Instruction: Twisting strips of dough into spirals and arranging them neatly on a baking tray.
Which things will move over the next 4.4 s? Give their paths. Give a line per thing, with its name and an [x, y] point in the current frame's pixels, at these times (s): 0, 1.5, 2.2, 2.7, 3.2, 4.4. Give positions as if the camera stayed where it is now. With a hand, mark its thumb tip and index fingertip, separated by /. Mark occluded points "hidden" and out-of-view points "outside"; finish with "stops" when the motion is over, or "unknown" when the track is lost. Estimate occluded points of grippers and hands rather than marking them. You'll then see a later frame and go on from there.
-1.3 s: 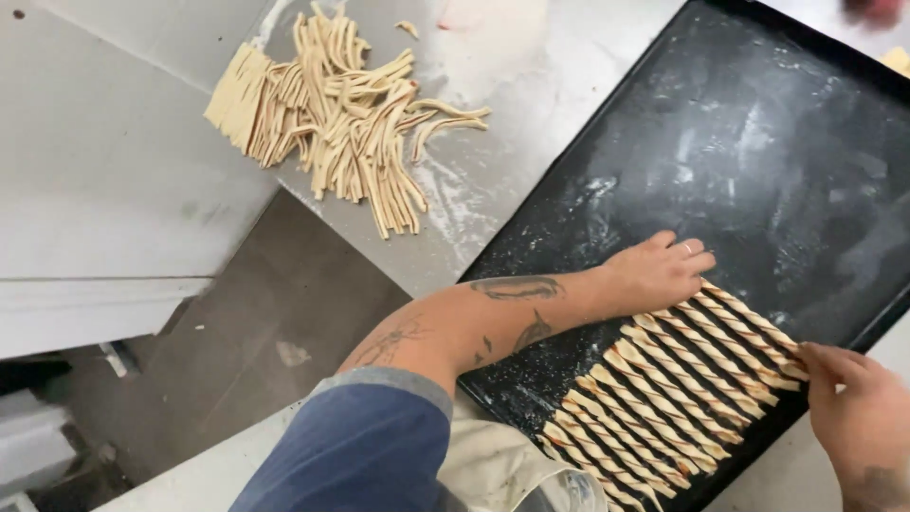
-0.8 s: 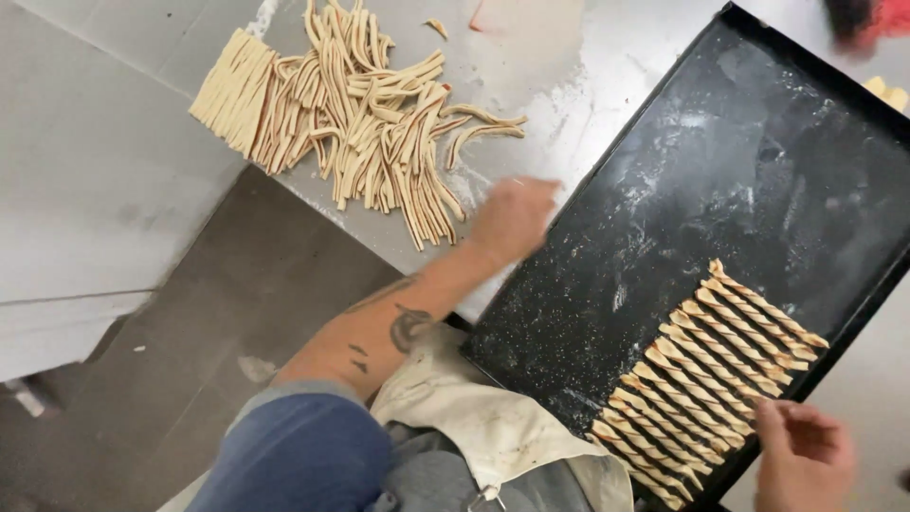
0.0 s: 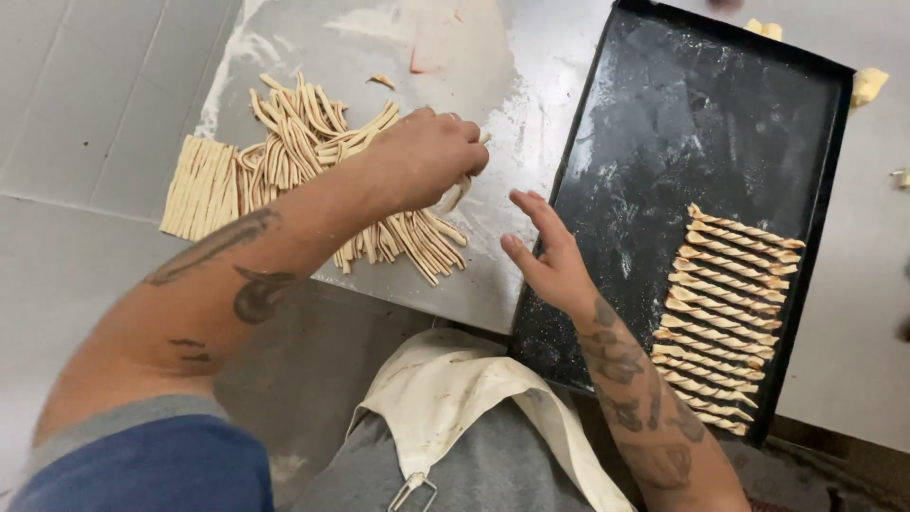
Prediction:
filled dough strip: [466, 178] [571, 285] [607, 321] [686, 314] [762, 209] [736, 224]
left hand: [454, 176]/[464, 174] [523, 308]/[538, 326] [537, 323]/[541, 327] [620, 294]/[620, 289] [714, 194]/[716, 190] [680, 190]/[681, 192]
right hand: [504, 238]/[511, 192] [605, 253]/[615, 226] [713, 325]/[666, 296] [728, 336]/[737, 317] [791, 224]/[797, 217] [776, 243]/[771, 237]

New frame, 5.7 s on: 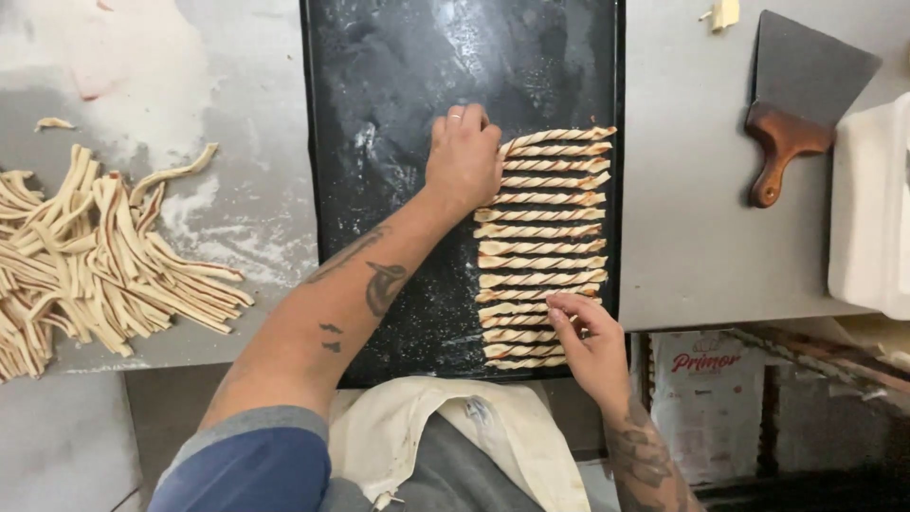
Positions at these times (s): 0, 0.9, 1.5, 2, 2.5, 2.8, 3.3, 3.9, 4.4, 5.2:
filled dough strip: [555, 137] [534, 132] stops
filled dough strip: hidden hidden hidden hidden hidden hidden [126, 233] [68, 276] [90, 399] [280, 385]
left hand: [497, 159]/[491, 147] [468, 138]/[493, 126] [478, 138]/[491, 135] [484, 157]/[496, 139] [454, 174]/[472, 134] [301, 250]/[302, 237] [139, 244]/[143, 237] outside [29, 359]/[119, 381] [252, 393]/[281, 383]
right hand: [552, 312]/[548, 299] [579, 128]/[575, 122] [580, 136]/[578, 133] [586, 135]/[584, 131] [649, 152]/[663, 134] [569, 257]/[576, 238] [410, 342]/[411, 321] [153, 314]/[144, 255] [144, 391]/[118, 379] [293, 371]/[263, 364]

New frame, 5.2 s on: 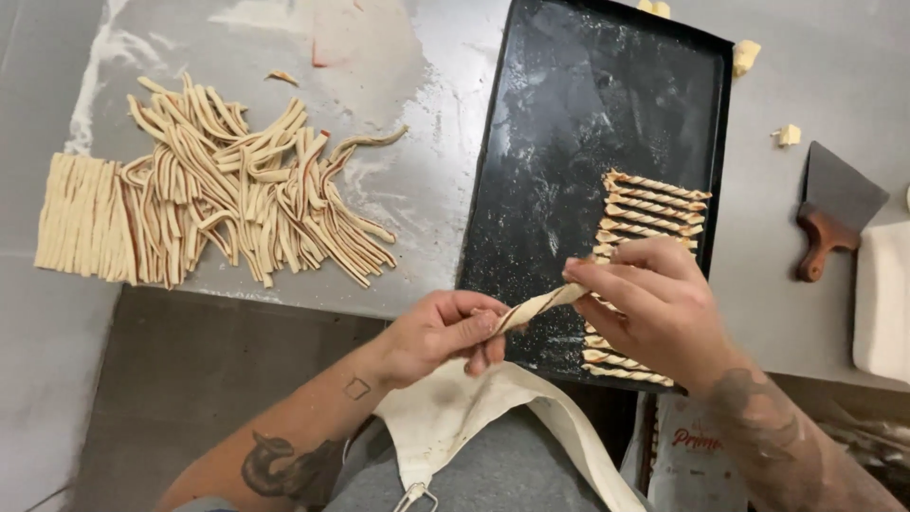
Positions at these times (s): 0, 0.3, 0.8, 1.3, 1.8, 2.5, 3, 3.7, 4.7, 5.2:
filled dough strip: [542, 304] [550, 310] [578, 332] [609, 357] [715, 272] [652, 174] [648, 178] [645, 180] [665, 176] [665, 176]
left hand: [491, 316]/[513, 313] [491, 302]/[501, 289] [510, 347]/[524, 342] [548, 329]/[550, 321] [668, 284]/[662, 276] [616, 162]/[620, 159] [604, 169]/[613, 166] [598, 164]/[602, 168] [589, 181]/[598, 148] [336, 231]/[305, 236]
right hand: [574, 288]/[571, 272] [602, 309]/[597, 293] [621, 317]/[626, 302] [671, 366]/[659, 350] [728, 266]/[763, 238] [683, 185]/[683, 184] [682, 191]/[675, 189] [684, 187]/[678, 188] [711, 245]/[717, 237] [581, 321]/[580, 305]

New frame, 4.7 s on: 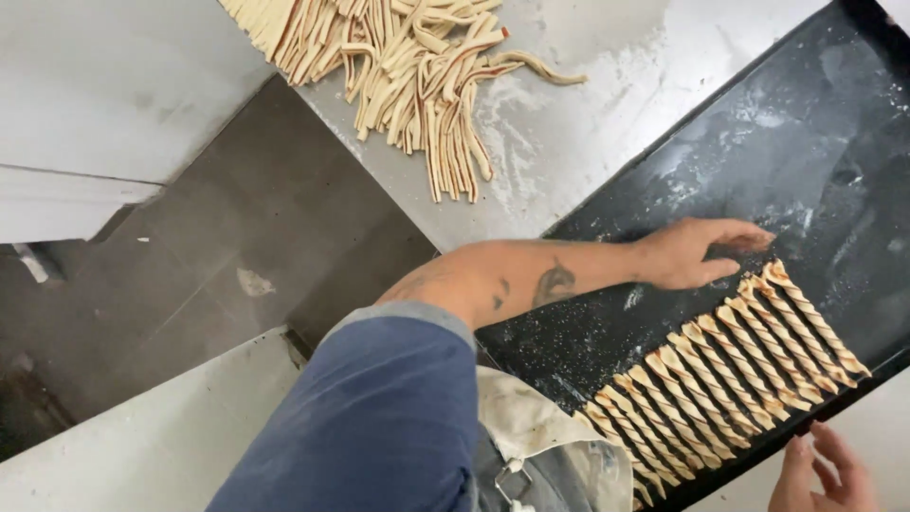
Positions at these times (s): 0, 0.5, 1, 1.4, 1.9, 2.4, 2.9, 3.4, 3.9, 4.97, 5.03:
filled dough strip: hidden hidden [427, 112] [457, 182] [530, 261] [550, 353] [526, 381] [542, 368] [646, 432] [806, 301] [805, 301]
left hand: [726, 264]/[768, 238] [446, 128]/[417, 113] [435, 119]/[420, 114] [452, 192]/[460, 179] [521, 231]/[528, 204] [504, 304]/[520, 320] [474, 358]/[479, 390] [507, 318]/[514, 327] [582, 386]/[586, 392] [782, 262]/[792, 263] [785, 261]/[789, 266]
right hand: [800, 430]/[816, 427] [593, 382]/[606, 368] [512, 341]/[513, 334] [488, 317]/[511, 298] [518, 294]/[535, 270] [553, 376]/[555, 355] [582, 420]/[592, 395] [606, 410]/[595, 393] [694, 460]/[714, 458] [839, 347]/[838, 335] [837, 347]/[837, 335]

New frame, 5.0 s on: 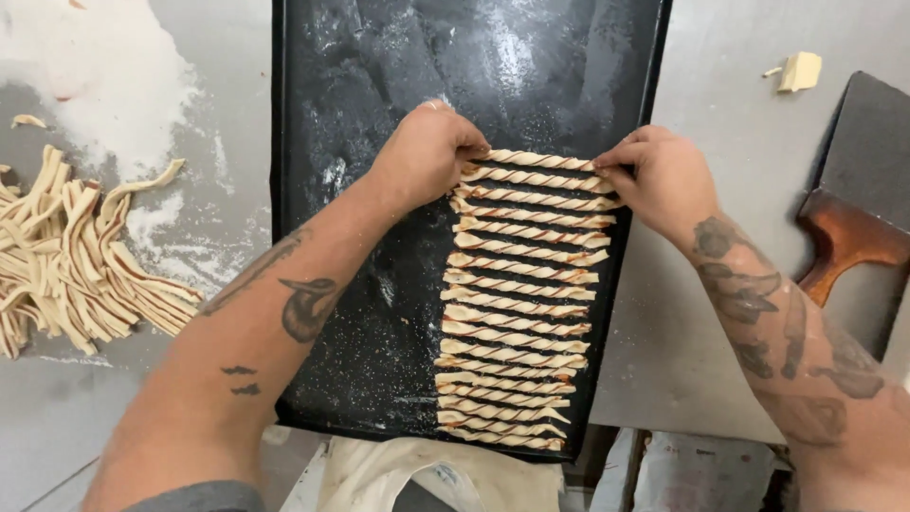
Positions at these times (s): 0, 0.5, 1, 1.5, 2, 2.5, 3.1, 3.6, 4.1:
filled dough strip: hidden hidden hidden [172, 286] [139, 296] [47, 427] [104, 458] [111, 452] [133, 475]
left hand: [477, 152]/[486, 152] [491, 139]/[495, 134] [181, 281]/[190, 265] [144, 290]/[165, 282] [128, 321]/[131, 294] [99, 436]/[98, 423] [135, 463]/[151, 448] [141, 451]/[153, 423] [153, 474]/[170, 449]
right hand: [606, 171]/[598, 161] [623, 162]/[622, 157] [673, 253]/[658, 236] [258, 376]/[262, 356] [170, 306]/[158, 290] [13, 464]/outside [66, 483]/[70, 459] [86, 489]/[103, 465] [101, 505]/[121, 479]

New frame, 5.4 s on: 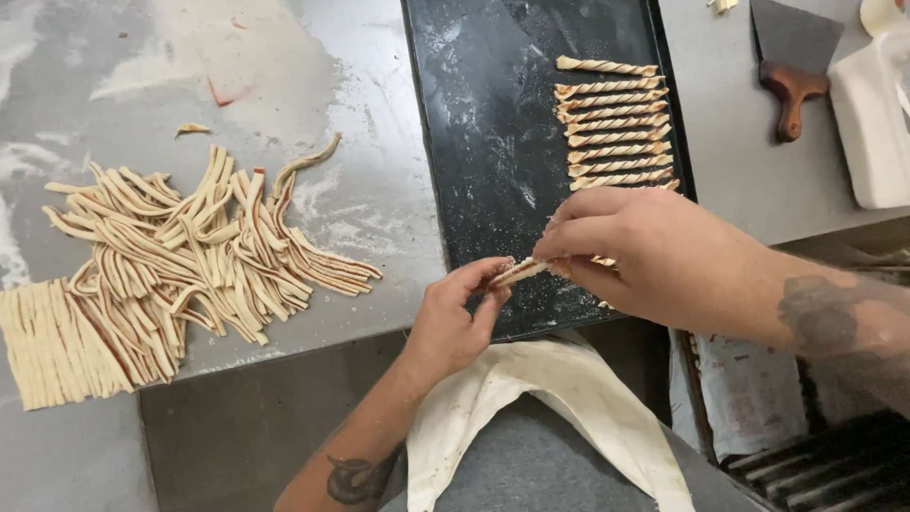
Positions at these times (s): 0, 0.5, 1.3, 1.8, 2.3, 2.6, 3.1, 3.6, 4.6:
filled dough strip: [606, 67] [606, 67] [606, 67] [606, 67] [599, 82] [592, 88] [640, 57] [635, 67] [635, 67]
filled dough strip: [522, 270] [521, 258] [651, 238] [774, 196] [813, 207] [805, 196] [810, 194] [702, 283] [697, 301]
left hand: [502, 292]/[512, 263] [482, 280]/[483, 260] [593, 265]/[583, 253] [630, 174]/[623, 163] [553, 80]/[553, 84] [539, 93]/[537, 86] [572, 93]/[585, 69] [650, 275]/[663, 294] [612, 287]/[621, 277]
right hand: [554, 264]/[542, 260] [585, 245]/[573, 238] [694, 218]/[694, 205] [775, 204]/[768, 201] [849, 212]/[833, 214] [839, 210]/[824, 211] [835, 213]/[812, 224] [819, 272]/[776, 264] [765, 331]/[760, 309]

